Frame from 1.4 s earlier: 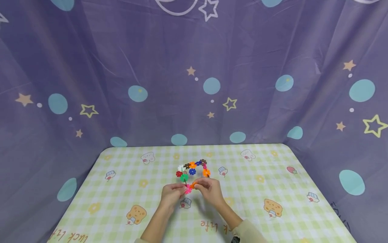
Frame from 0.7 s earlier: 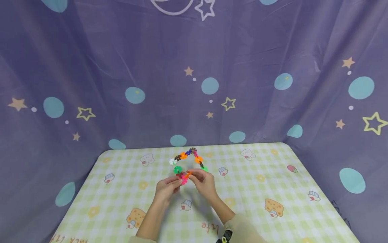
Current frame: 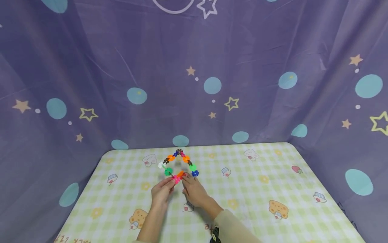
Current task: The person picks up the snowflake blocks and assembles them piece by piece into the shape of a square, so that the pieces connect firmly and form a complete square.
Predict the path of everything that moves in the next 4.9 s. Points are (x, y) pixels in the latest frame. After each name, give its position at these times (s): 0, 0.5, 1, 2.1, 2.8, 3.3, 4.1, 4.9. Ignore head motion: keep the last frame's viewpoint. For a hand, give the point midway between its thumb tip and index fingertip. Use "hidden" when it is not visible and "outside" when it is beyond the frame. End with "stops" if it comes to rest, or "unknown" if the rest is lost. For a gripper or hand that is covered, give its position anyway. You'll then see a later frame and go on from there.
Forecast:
multicolored snowflake block frame: (178, 166) (184, 171) (190, 173) (193, 176) (197, 179) (199, 180) (202, 181) (179, 166)
red snowflake block: (189, 184) (193, 188) (211, 200) (206, 192) (202, 187) (203, 192) (203, 192) (184, 174)
left hand: (169, 179) (174, 182) (178, 184) (181, 187) (182, 188) (183, 189) (186, 190) (165, 178)
right hand: (177, 185) (190, 198) (205, 201) (202, 190) (199, 184) (197, 189) (198, 187) (196, 179)

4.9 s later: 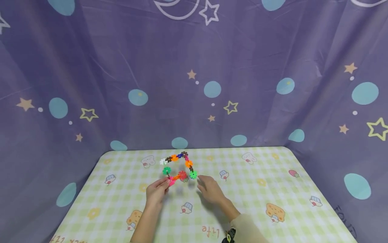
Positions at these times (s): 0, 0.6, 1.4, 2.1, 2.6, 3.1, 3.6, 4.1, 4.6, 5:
multicolored snowflake block frame: (178, 167) (181, 172) (185, 176) (189, 179) (193, 181) (194, 182) (196, 182) (197, 179) stops
red snowflake block: (182, 175) (183, 179) (187, 183) (191, 186) (194, 189) (195, 189) (197, 190) (197, 187) (194, 183) (194, 185)
blue snowflake block: (198, 178) (201, 181) (211, 196) (207, 196) (205, 190) (203, 189) (204, 190) (204, 186) (201, 183) (201, 184)
left hand: (164, 180) (164, 183) (168, 185) (172, 188) (176, 189) (177, 190) (178, 190) (179, 188) (177, 185) (176, 186)
right hand: (194, 181) (195, 189) (205, 195) (203, 195) (201, 189) (200, 189) (200, 191) (201, 186) (206, 185) (206, 185)

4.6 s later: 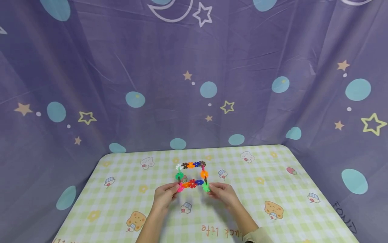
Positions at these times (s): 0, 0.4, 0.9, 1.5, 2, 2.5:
multicolored snowflake block frame: (192, 175) (193, 178) (193, 178) (194, 179) (196, 180) (196, 188)
red snowflake block: (192, 183) (192, 185) (193, 186) (194, 188) (196, 192) (197, 199)
blue snowflake block: (199, 182) (200, 184) (200, 186) (201, 188) (203, 192) (203, 199)
left hand: (175, 185) (175, 186) (175, 186) (176, 189) (179, 191) (180, 198)
right hand: (204, 185) (204, 185) (204, 184) (205, 187) (207, 191) (206, 198)

